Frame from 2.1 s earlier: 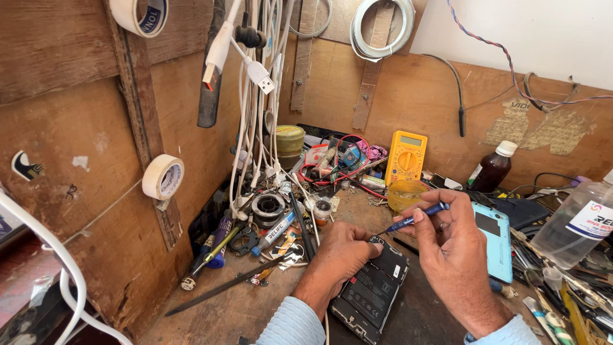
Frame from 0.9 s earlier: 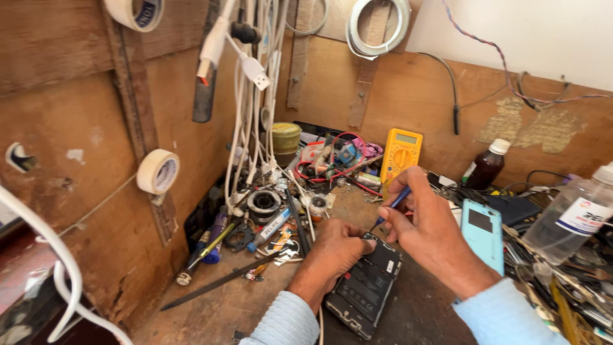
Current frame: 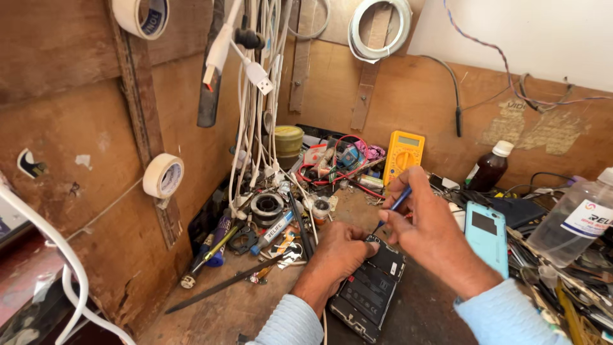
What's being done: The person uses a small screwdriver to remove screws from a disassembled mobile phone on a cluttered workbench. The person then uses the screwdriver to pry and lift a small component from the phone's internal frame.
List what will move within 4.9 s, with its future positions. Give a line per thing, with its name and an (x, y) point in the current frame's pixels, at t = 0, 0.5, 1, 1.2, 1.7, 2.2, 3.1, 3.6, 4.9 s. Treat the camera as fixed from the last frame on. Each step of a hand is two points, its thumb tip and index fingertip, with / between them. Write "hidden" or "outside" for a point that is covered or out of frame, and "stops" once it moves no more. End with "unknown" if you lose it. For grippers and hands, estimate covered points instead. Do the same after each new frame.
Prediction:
small blue screwdriver: (395, 205) (395, 205) (389, 204) (403, 206) (477, 261) (452, 263) (411, 245) hidden (534, 245)
disassembled black phone: (369, 288) (368, 289) (363, 289) (358, 287) (353, 285) (356, 284) (359, 280) (361, 283) (355, 280)
light blue phone back cover: (488, 238) (488, 238) (488, 238) (488, 238) (488, 238) (488, 238) (488, 238) (488, 238) (504, 237)
black tweezers: (411, 252) (411, 252) (411, 252) (411, 252) (411, 252) (411, 252) (395, 239) (407, 242) (407, 242)
left hand: (376, 247)/(377, 250) (376, 248)/(379, 249) (372, 247)/(372, 246) (368, 246)/(370, 244) (372, 249)/(362, 235) (370, 248)/(370, 238) (367, 241)/(364, 235) (367, 240)/(363, 236) (362, 242)/(359, 238)
right hand: (380, 213)/(391, 192) (378, 211)/(394, 192) (372, 208)/(395, 192) (384, 210)/(404, 194) (451, 258)/(463, 256) (433, 275)/(448, 263) (407, 258)/(405, 239) (474, 250)/(510, 253) (512, 252)/(528, 257)

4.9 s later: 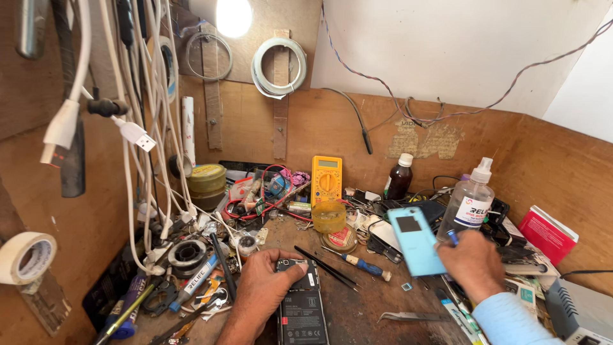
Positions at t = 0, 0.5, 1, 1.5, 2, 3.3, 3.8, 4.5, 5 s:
small blue screwdriver: (453, 239) (468, 242) (449, 235) (381, 243) (407, 234) (350, 262) (342, 241) (449, 281) (435, 292)
disassembled black phone: (302, 309) (303, 309) (306, 311) (309, 312) (311, 311) (314, 315) (318, 313) (309, 315) (333, 298)
light blue phone back cover: (418, 241) (429, 246) (423, 248) stops
blue and cream handled screwdriver: (365, 265) (365, 265) (365, 265) (365, 265) (365, 265) (323, 265) (297, 237) stops
left hand: (304, 268)/(301, 264) (306, 274)/(308, 261) (307, 276)/(310, 262) (310, 275)/(313, 263) (311, 276)/(314, 262) (316, 292)/(323, 282) (320, 285)/(322, 270) (308, 278)/(312, 265) (329, 261)/(328, 257)
right hand: (437, 249)/(451, 250) (451, 249)/(464, 252) (428, 241)/(444, 236) (382, 253)/(386, 241) (389, 244)/(401, 242) (341, 278)/(352, 263) (324, 249)/(333, 256) (432, 272)/(421, 267) (418, 278)/(422, 272)

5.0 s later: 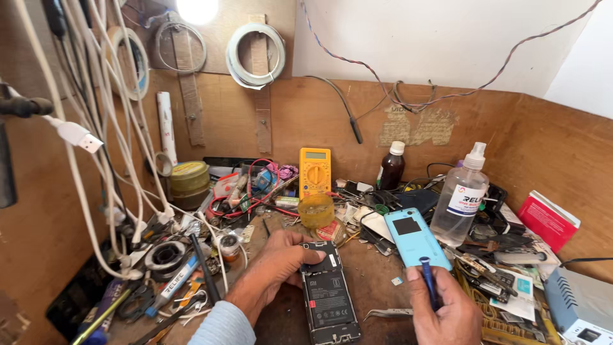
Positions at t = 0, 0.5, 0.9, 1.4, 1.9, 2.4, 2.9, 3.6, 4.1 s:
small blue screwdriver: (430, 284) (427, 286) (433, 258) (436, 243) (436, 247) (418, 218) (370, 206) (444, 241) (435, 264)
disassembled black phone: (328, 292) (319, 289) (335, 303) (334, 301) (334, 297) (335, 296) (336, 298) stops
light blue phone back cover: (418, 240) (418, 240) (418, 240) (418, 240) (413, 239) (388, 208) (357, 199) (361, 204) (361, 204)
left hand: (322, 255)/(322, 251) (307, 253)/(310, 247) (329, 268)/(332, 259) (326, 268)/(329, 260) (326, 269)/(325, 260) (328, 271)/(332, 263) (332, 271)/(334, 262) (326, 269)/(330, 264) (325, 268)/(329, 264)
right hand: (412, 270)/(418, 263) (407, 278)/(411, 279) (417, 261)/(424, 263) (407, 265)/(448, 233) (416, 274)/(453, 237) (393, 237)/(426, 213) (357, 223)/(384, 209) (432, 257)/(438, 257) (435, 275)/(431, 265)

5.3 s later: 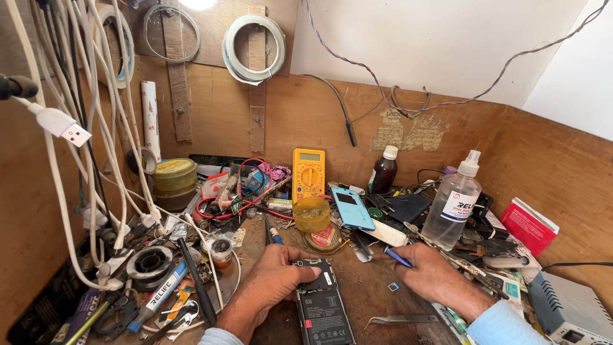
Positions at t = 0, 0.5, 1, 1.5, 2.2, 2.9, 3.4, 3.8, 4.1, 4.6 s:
small blue screwdriver: (399, 258) (412, 250) (408, 254) (400, 241) (392, 254) (405, 249) (458, 254) (452, 270) (467, 270) (460, 281)
right hand: (393, 265)/(387, 256) (405, 263)/(398, 257) (399, 262)/(391, 255) (389, 255)/(382, 258) (373, 268)/(378, 269) (387, 261)/(392, 262) (439, 265)/(446, 263) (439, 283)/(446, 281) (451, 284)/(455, 283) (449, 294)/(445, 288)

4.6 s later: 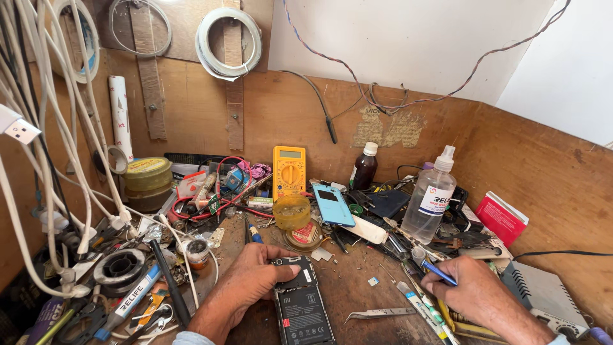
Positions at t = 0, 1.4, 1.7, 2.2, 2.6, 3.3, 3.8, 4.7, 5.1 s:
small blue screwdriver: (441, 274) (397, 252) (375, 258) (343, 242) (347, 244) (357, 244) (399, 252) (386, 253) (383, 260)
disassembled black phone: (301, 305) (306, 306) (309, 307) (312, 305) (316, 305) (315, 305) (311, 307) stops
left hand: (297, 271)/(301, 265) (300, 271)/(299, 263) (300, 271)/(298, 261) (307, 266)/(309, 260) (309, 266)/(310, 259) (310, 267)/(311, 258) (304, 268)/(307, 259) stops
right hand: (430, 287)/(426, 282) (392, 264)/(399, 271) (361, 263)/(365, 268) (324, 246)/(321, 249) (332, 249)/(329, 264) (345, 251)/(346, 260) (383, 257)/(388, 262) (367, 264)/(375, 262) (368, 272)/(376, 272)

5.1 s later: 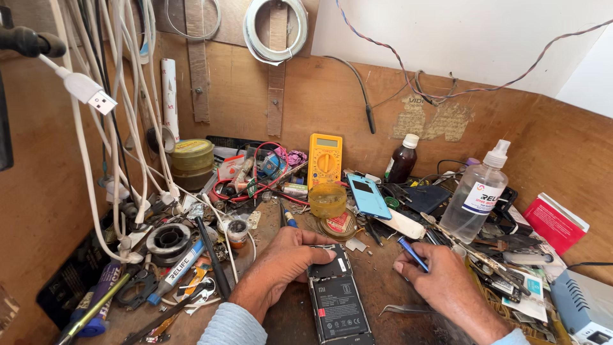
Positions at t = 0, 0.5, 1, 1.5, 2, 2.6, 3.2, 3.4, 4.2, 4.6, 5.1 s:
small blue screwdriver: (414, 255) (406, 248) (375, 233) (365, 236) (366, 235) (366, 231) (363, 224) (363, 224) (385, 222) (380, 230) (378, 231)
right hand: (397, 266)/(405, 267) (394, 251)/(403, 252) (358, 233)/(354, 241) (348, 240)/(343, 241) (345, 240)/(346, 243) (346, 237)/(345, 243) (342, 233)/(350, 239) (343, 236)/(353, 243) (381, 221)/(387, 212) (380, 228)/(385, 202) (378, 229)/(382, 205)

